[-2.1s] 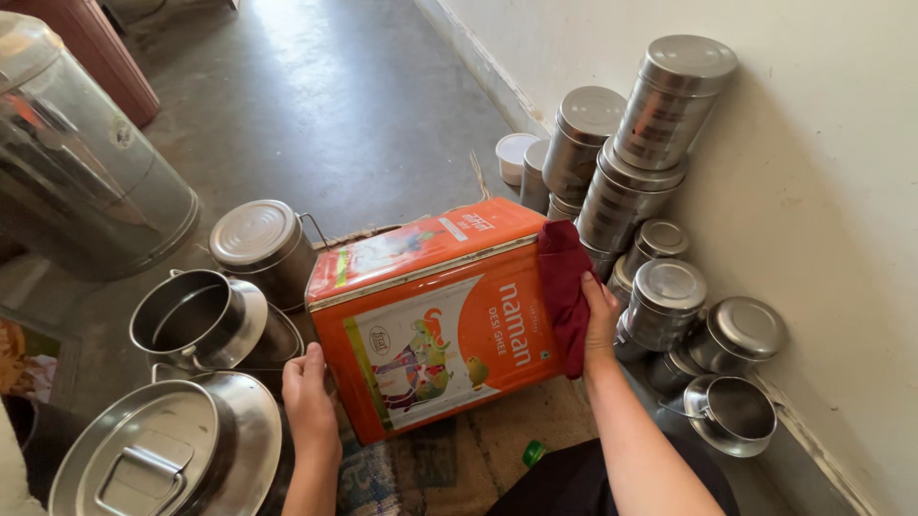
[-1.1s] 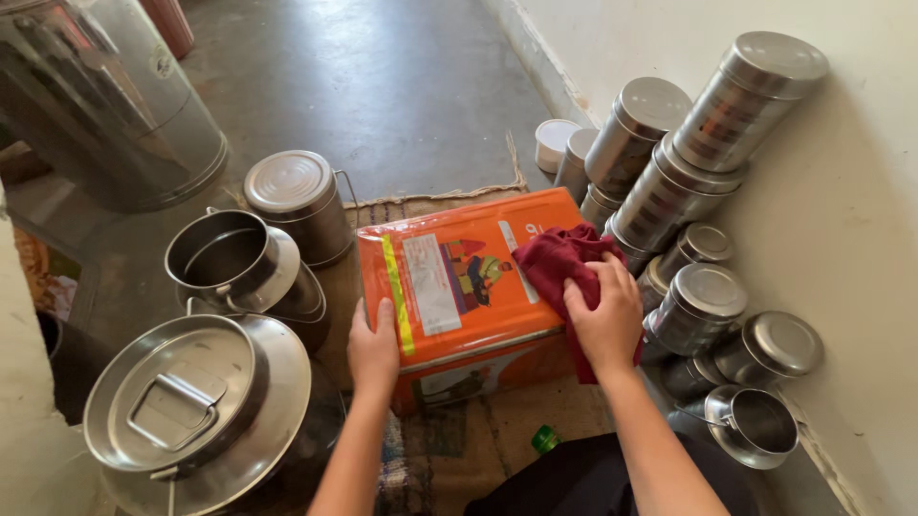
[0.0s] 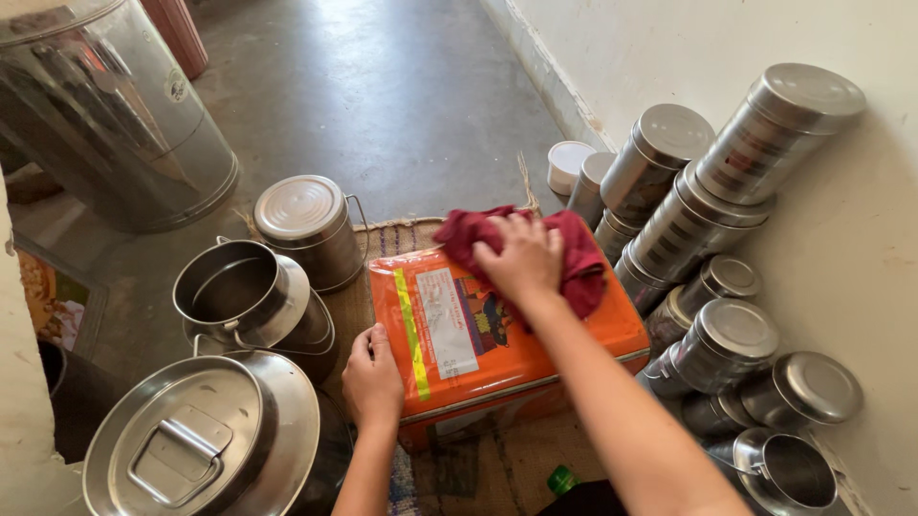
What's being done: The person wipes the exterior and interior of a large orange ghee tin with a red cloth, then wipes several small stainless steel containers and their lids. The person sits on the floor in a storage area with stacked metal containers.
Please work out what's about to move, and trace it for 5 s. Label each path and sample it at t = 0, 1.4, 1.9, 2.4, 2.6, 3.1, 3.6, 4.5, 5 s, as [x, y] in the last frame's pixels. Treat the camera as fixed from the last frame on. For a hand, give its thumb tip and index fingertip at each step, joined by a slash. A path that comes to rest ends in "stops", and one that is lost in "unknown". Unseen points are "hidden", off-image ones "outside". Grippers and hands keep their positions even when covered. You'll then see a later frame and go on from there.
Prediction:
large orange ghee tin: [495, 333] [507, 325] [499, 333] [477, 338] [520, 319] [502, 327] [486, 331] [497, 335] [518, 316]
dark red cloth: [531, 261] [463, 253] [523, 250] [557, 303] [475, 329] [466, 264] [570, 286] [503, 329] [438, 305]
left hand: [377, 326]/[379, 331] [381, 328]/[374, 312] [380, 330]/[374, 314] [376, 340]/[372, 323] [375, 345]/[374, 327] [373, 335]/[370, 318] [374, 334]/[369, 317] [375, 337]/[371, 321] [373, 334]/[375, 324]
right hand: [479, 247]/[496, 215] [416, 241]/[438, 217] [482, 234]/[499, 212] [517, 338]/[526, 299] [439, 382]/[447, 332] [427, 260]/[444, 232] [525, 296]/[550, 261] [509, 295]/[521, 252] [380, 312]/[384, 273]

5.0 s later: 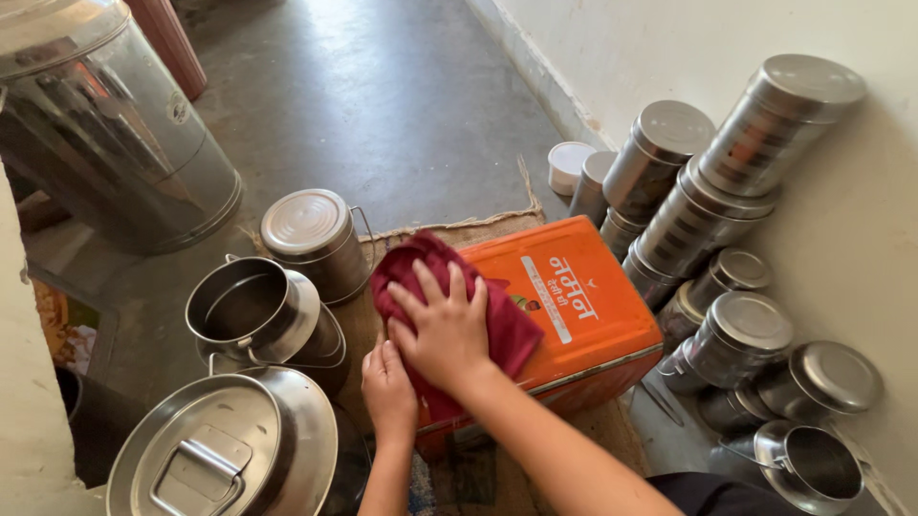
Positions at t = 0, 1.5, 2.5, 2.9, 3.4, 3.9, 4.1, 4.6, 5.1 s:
large orange ghee tin: [531, 322] [498, 341] [515, 327] [509, 329] [500, 335] [518, 318] [527, 324] [497, 332] [519, 318]
dark red cloth: [452, 315] [636, 337] [434, 328] [484, 276] [589, 271] [471, 348] [485, 317] [622, 313] [446, 337]
left hand: [388, 346]/[389, 335] [359, 383]/[373, 388] [366, 347]/[393, 343] [384, 345]/[379, 338] [388, 343]/[384, 335] [382, 341]/[384, 328] [388, 341]/[384, 330] [387, 342]/[385, 331] [385, 352]/[390, 339]
right hand: [395, 325]/[397, 286] [683, 322]/[658, 311] [375, 342]/[380, 306] [405, 260]/[429, 251] [555, 258]/[565, 240] [423, 364]/[430, 324] [439, 334]/[444, 299] [600, 342]/[606, 310] [391, 339]/[390, 308]

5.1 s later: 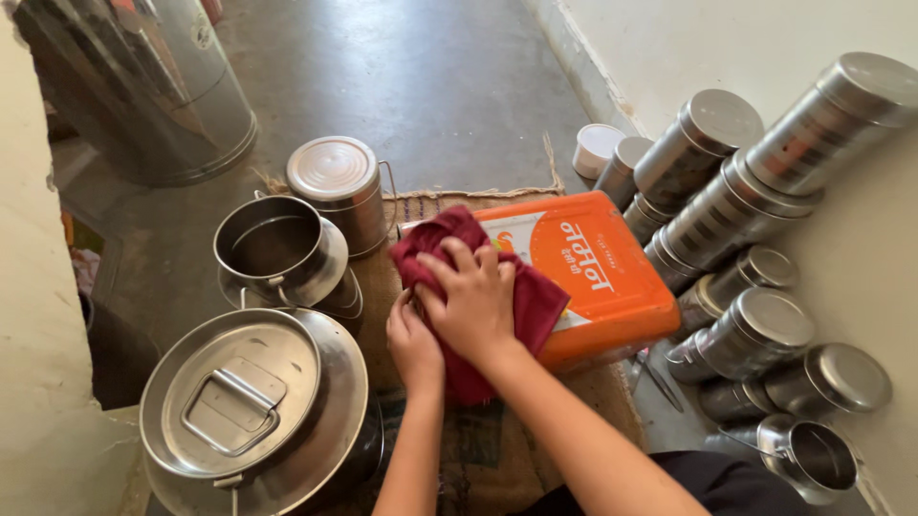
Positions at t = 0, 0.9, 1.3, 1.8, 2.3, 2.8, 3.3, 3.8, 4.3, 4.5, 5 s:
large orange ghee tin: [542, 287] [556, 347] [553, 304] [552, 308] [570, 295] [547, 309] [559, 336] [491, 306] [498, 133] [485, 139] [473, 143]
dark red cloth: [476, 294] [686, 340] [664, 345] [700, 316] [497, 271] [656, 239] [706, 333] [646, 263] [510, 183] [506, 163] [493, 149]
left hand: [406, 305]/[410, 293] [422, 367]/[426, 336] [398, 335]/[419, 313] [446, 284]/[428, 275] [415, 288]/[428, 295] [429, 291]/[429, 294] [430, 345]/[429, 337] [399, 377]/[377, 362] [454, 363]/[446, 347] [462, 362]/[456, 351] [465, 368]/[456, 357]
right hand: [422, 289]/[424, 259] [704, 284]/[691, 288] [713, 299]/[696, 290] [651, 309]/[675, 289] [436, 290]/[438, 249] [588, 221]/[608, 201] [673, 286]/[668, 279] [607, 266]/[615, 224] [505, 187]/[478, 164] [504, 171]/[480, 151] [475, 158]/[468, 137]

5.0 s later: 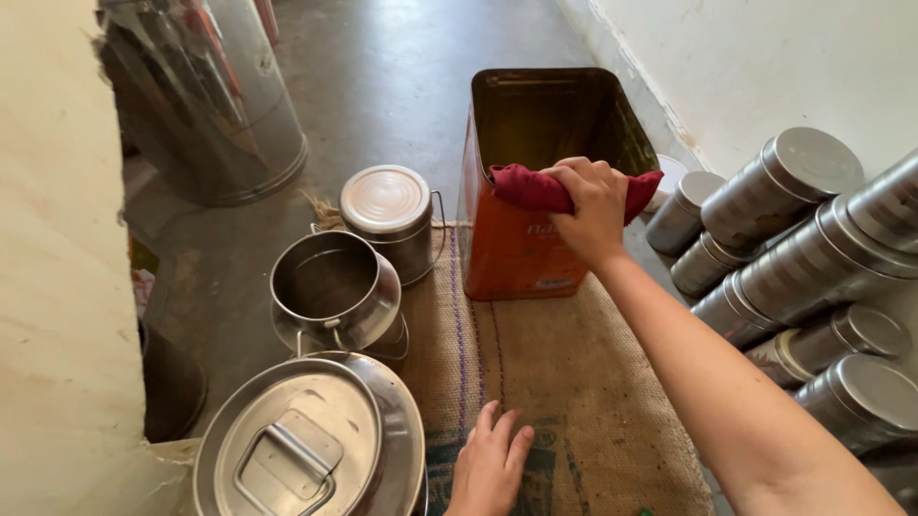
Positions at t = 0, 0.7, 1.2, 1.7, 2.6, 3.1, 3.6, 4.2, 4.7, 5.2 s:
large orange ghee tin: [548, 183] [562, 201] stops
dark red cloth: [571, 191] [747, 192] outside outside outside [752, 247] [852, 294] outside outside [627, 348]
left hand: [527, 429]/[513, 411] [504, 449]/[499, 431] [523, 467]/[525, 443] outside/[672, 441] [642, 438]/[616, 400] [583, 423]/[566, 376] [593, 363]/[577, 314] [618, 308]/[605, 249] [656, 341]/[637, 297] [649, 348]/[613, 330]
right hand: [549, 199]/[544, 177] [804, 154]/[755, 145] outside outside outside [739, 233]/[746, 207] [846, 283]/[864, 246] outside outside [772, 257]/[774, 210]

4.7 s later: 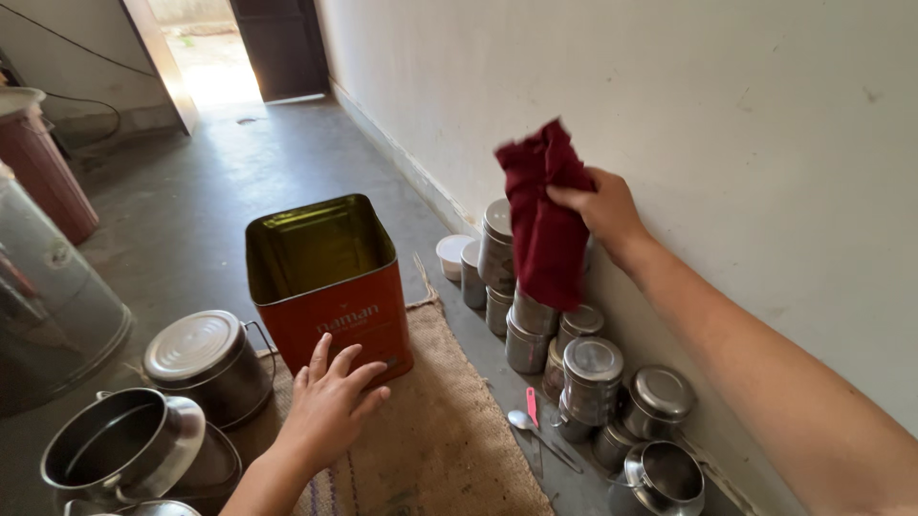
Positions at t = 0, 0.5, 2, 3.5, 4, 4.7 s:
dark red cloth: [546, 212] [404, 399] outside [418, 452] [386, 447] [413, 455]
striped steel canister with lid: [557, 210] [557, 210] [390, 468] [395, 489] [393, 485] [391, 479]
left hand: [390, 389]/[382, 357] [408, 394]/[400, 387] outside outside/[340, 492] [367, 472]/[365, 455] [360, 462]/[367, 457]
right hand: [550, 190]/[547, 176] [438, 301]/[443, 265] [386, 505]/[387, 430] [399, 417]/[411, 415] [390, 474]/[394, 443] [415, 441]/[415, 438]

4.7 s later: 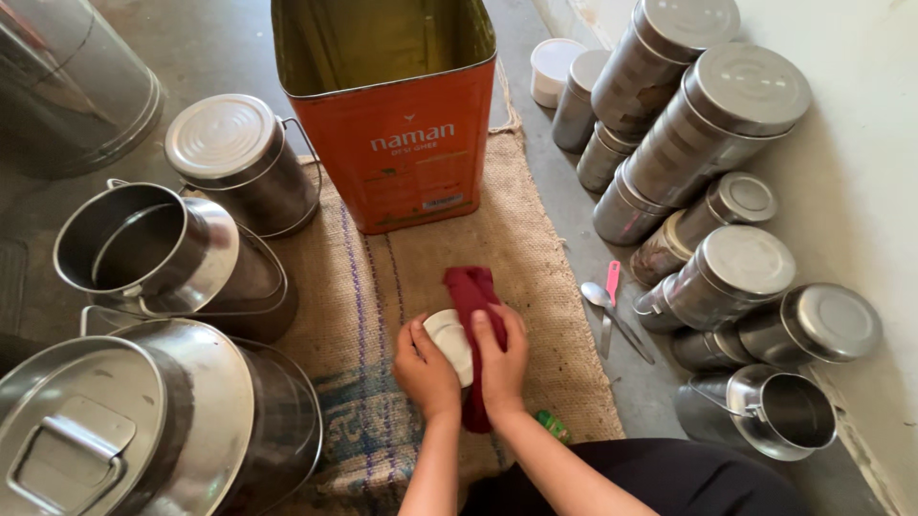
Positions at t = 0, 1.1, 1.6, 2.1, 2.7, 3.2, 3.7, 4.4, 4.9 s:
dark red cloth: [476, 330] [450, 326] [449, 316] [480, 339] [476, 342] [452, 338] [492, 317] [457, 279] [491, 312]
striped steel canister with lid: [448, 348] [459, 379] [459, 371] [467, 370] [454, 373] [459, 386] [467, 330] [449, 321] [452, 313]
left hand: [415, 324]/[422, 318] [413, 329]/[438, 327] [400, 336]/[430, 337] [415, 324]/[441, 328] [495, 392]/[414, 348] [492, 398]/[425, 358] [494, 369]/[436, 297] [484, 338]/[425, 294] [487, 341]/[423, 289]
right hand: [483, 316]/[481, 311] [461, 371]/[452, 331] [461, 356]/[448, 327] [489, 386]/[475, 359] [484, 374]/[484, 349] [462, 382]/[434, 367] [499, 336]/[483, 313] [454, 302]/[433, 282] [501, 340]/[468, 317]

